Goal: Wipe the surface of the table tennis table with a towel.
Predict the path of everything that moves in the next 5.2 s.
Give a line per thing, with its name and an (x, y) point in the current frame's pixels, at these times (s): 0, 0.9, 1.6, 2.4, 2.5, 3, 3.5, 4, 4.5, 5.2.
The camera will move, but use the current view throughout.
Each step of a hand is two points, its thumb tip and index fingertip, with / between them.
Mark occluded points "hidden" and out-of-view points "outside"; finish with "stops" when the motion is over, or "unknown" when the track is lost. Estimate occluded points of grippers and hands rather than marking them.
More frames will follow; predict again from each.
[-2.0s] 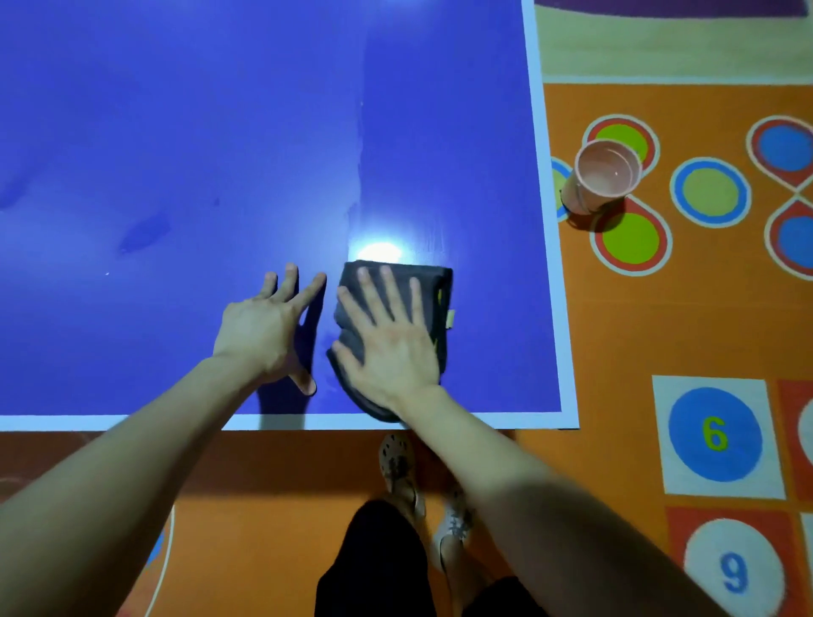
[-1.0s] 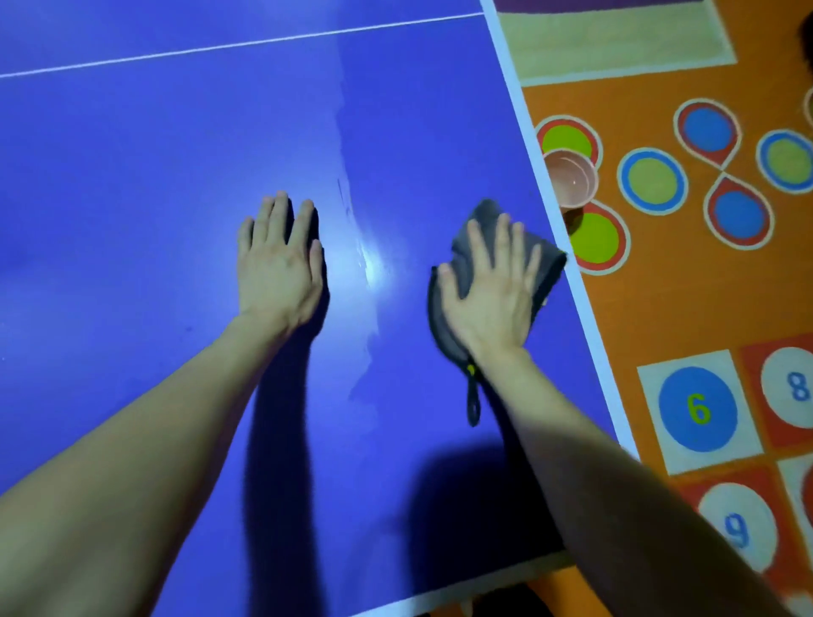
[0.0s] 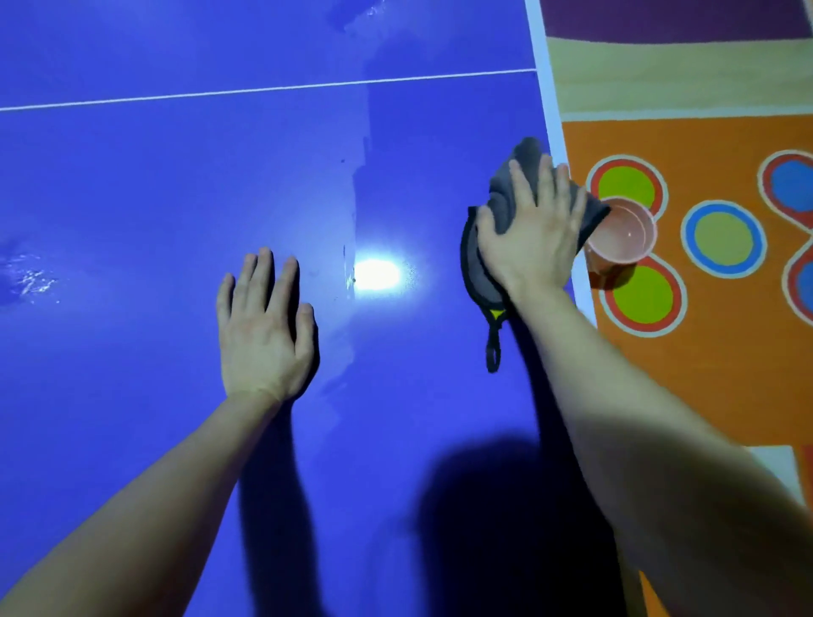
gray and yellow towel: (527, 226) (503, 132) (381, 138) (359, 224) (354, 144) (315, 149) (266, 186) (266, 141) (261, 144) (290, 218)
left hand: (298, 301)/(285, 258) (298, 307)/(284, 263) (301, 308)/(286, 265) (261, 300)/(272, 280) (227, 288)/(228, 262) (157, 272)/(149, 238) (150, 273)/(148, 237) stops
right hand: (483, 204)/(518, 161) (463, 122)/(490, 82) (333, 130)/(346, 92) (322, 242)/(303, 185) (307, 150)/(309, 94) (273, 155)/(269, 113) (220, 211)/(205, 156) (257, 153)/(250, 136) (265, 186)/(259, 177) (276, 141)/(298, 113)

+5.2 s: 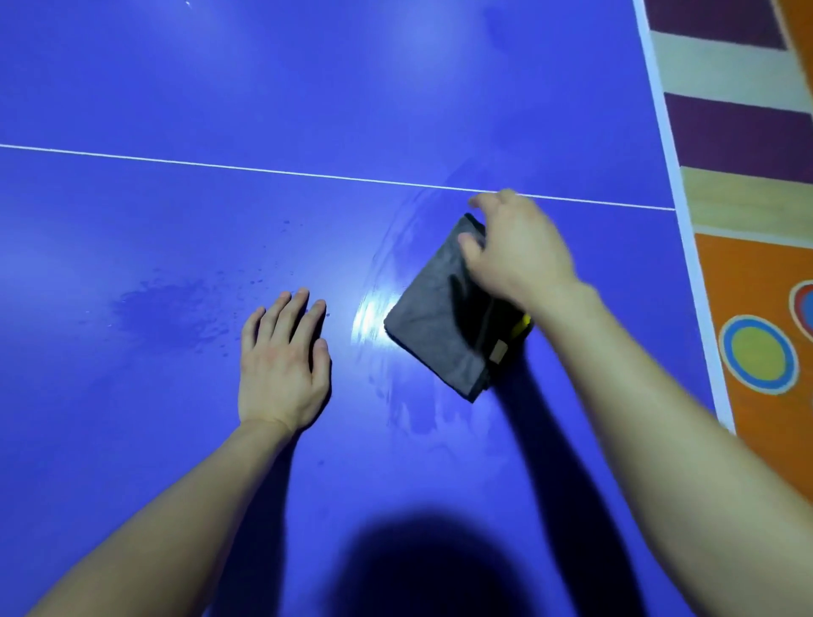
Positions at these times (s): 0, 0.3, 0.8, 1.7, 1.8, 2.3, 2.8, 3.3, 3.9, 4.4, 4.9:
gray and yellow towel: (457, 308) (439, 366) (408, 361) (415, 211) (399, 305) (434, 340) (478, 425) (457, 461) outside outside (371, 595)
left hand: (315, 338)/(317, 304) (316, 338)/(315, 303) (314, 337)/(314, 301) (314, 338)/(315, 301) (311, 341)/(315, 302) (313, 339)/(317, 303) (316, 339)/(315, 329) (265, 538)/(259, 495) (284, 600)/(273, 544) (276, 599)/(273, 544) outside/(261, 597)
right hand: (469, 243)/(484, 220) (385, 396)/(406, 322) (362, 395)/(357, 338) (370, 208)/(389, 174) (341, 311)/(360, 254) (386, 329)/(401, 278) (418, 418)/(441, 369) (397, 461)/(421, 400) outside outside outside/(310, 546)

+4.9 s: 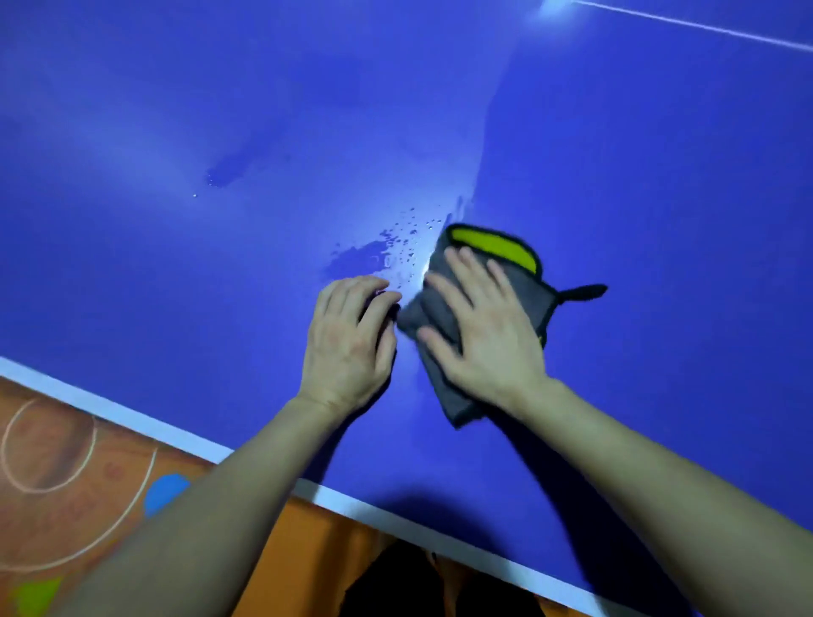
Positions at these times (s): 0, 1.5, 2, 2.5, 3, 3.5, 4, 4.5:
gray and yellow towel: (478, 318) (424, 341) (451, 497) (447, 501) (419, 418) (412, 418) (382, 395) (366, 311)
left hand: (379, 316)/(386, 298) (302, 366)/(310, 342) (305, 364)/(312, 346) (299, 368)/(311, 348) (297, 372)/(312, 343) (268, 361)/(293, 267) (265, 349)/(300, 238) (233, 327)/(301, 222)
right hand: (421, 323)/(432, 271) (374, 328)/(401, 285) (405, 449)/(461, 422) (406, 443)/(488, 433) (374, 375)/(453, 350) (368, 380)/(446, 355) (354, 347)/(430, 343) (333, 260)/(411, 264)

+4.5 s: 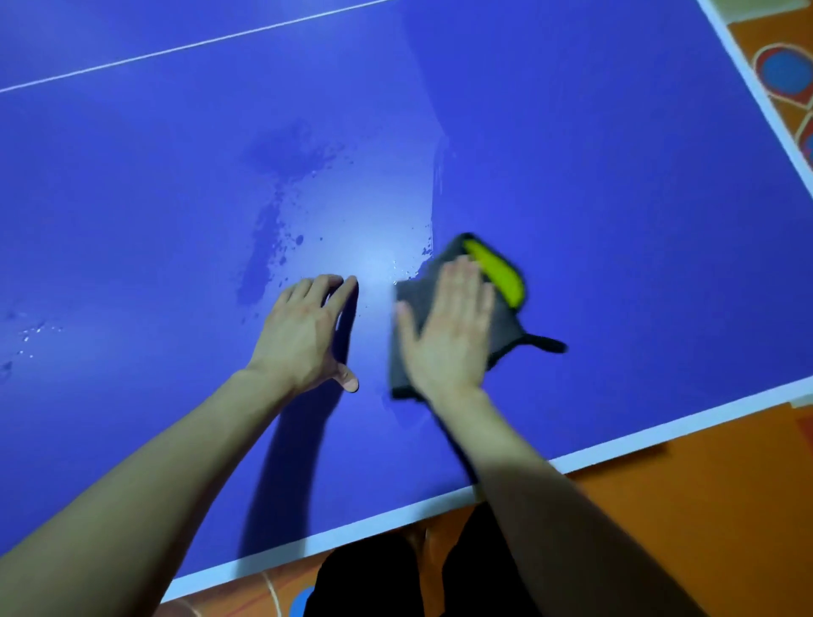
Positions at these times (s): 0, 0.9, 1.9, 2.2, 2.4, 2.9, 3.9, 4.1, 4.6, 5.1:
gray and yellow towel: (457, 318) (513, 193) (463, 102) (499, 41) (420, 74) (364, 47) (517, 24) (379, 89) (507, 109) (604, 147)
left hand: (360, 403)/(349, 285) (362, 377)/(342, 286) (328, 69)/(300, 42) (320, 92)/(272, 21) (321, 93)/(275, 23) (320, 90)/(275, 19) (321, 97)/(271, 32) (320, 97)/(269, 32) (338, 122)/(323, 82) (309, 245)/(293, 208)
right hand: (407, 296)/(465, 260) (469, 167)/(504, 142) (422, 98)/(434, 61) (464, 31)/(474, 4) (381, 68)/(388, 35) (324, 42)/(330, 9) (484, 9)/outside (338, 84)/(342, 51) (472, 102)/(496, 73) (577, 136)/(596, 111)

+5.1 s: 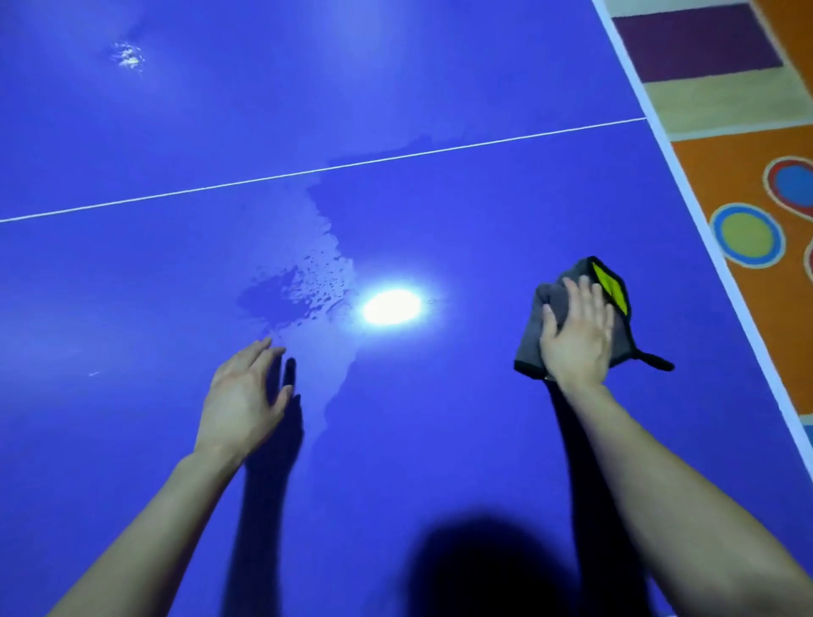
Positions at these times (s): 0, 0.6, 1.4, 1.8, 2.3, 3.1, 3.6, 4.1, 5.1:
gray and yellow towel: (575, 321) (363, 472) (269, 206) (306, 236) (298, 220) (286, 187) (269, 199) (255, 268) (252, 329)
left hand: (286, 392)/(277, 354) (329, 495)/(308, 483) (211, 249)/(223, 222) (210, 270)/(211, 259) (196, 288)/(193, 261) (193, 284)/(182, 257) (193, 288)/(181, 261) (188, 289)/(183, 262) (186, 286)/(182, 259)
right hand: (551, 308)/(572, 283) (346, 435)/(372, 412) (329, 202)/(313, 193) (299, 229)/(307, 203) (261, 222)/(276, 182) (247, 184)/(271, 155) (241, 194)/(246, 157) (227, 281)/(219, 254) (206, 365)/(208, 320)

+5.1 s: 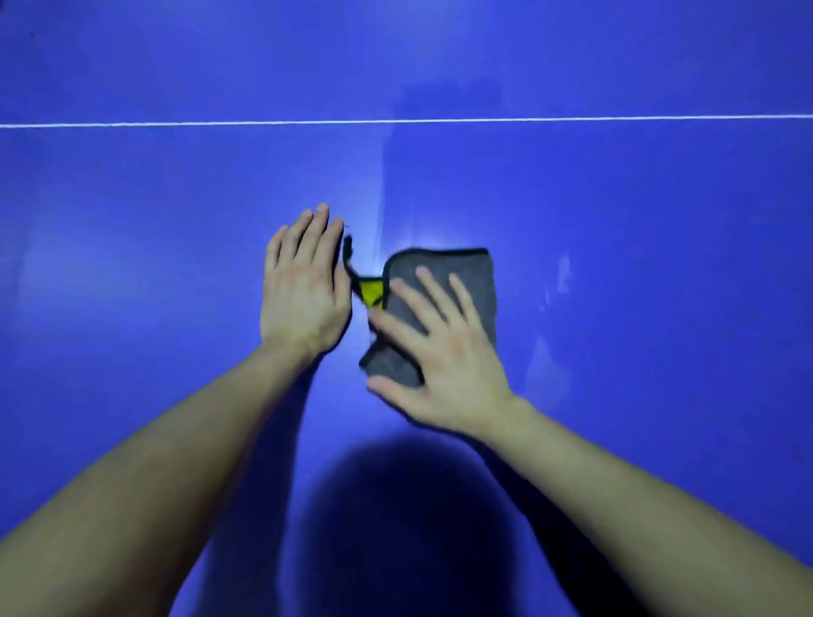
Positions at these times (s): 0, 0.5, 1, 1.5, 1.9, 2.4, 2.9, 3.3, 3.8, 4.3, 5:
gray and yellow towel: (433, 331) (455, 293) (508, 313) (580, 270) (533, 421) (529, 554) (533, 579) (492, 430) (430, 498) (411, 599) outside
left hand: (339, 255)/(333, 217) (318, 357)/(325, 335) (406, 570)/(328, 439) (377, 608)/(323, 437) (376, 614)/(319, 439) outside/(323, 447) outside/(325, 450) outside/(297, 577) outside/(293, 600) outside/(295, 608) outside/(296, 609)
right hand: (370, 372)/(371, 309) (391, 297)/(401, 255) (449, 315)/(459, 274) (526, 271)/(535, 227) (489, 463)/(472, 395) outside/(465, 565) (481, 613)/(469, 550) (436, 444)/(440, 386) (372, 515)/(374, 453) (355, 613)/(349, 553) outside/(341, 616)

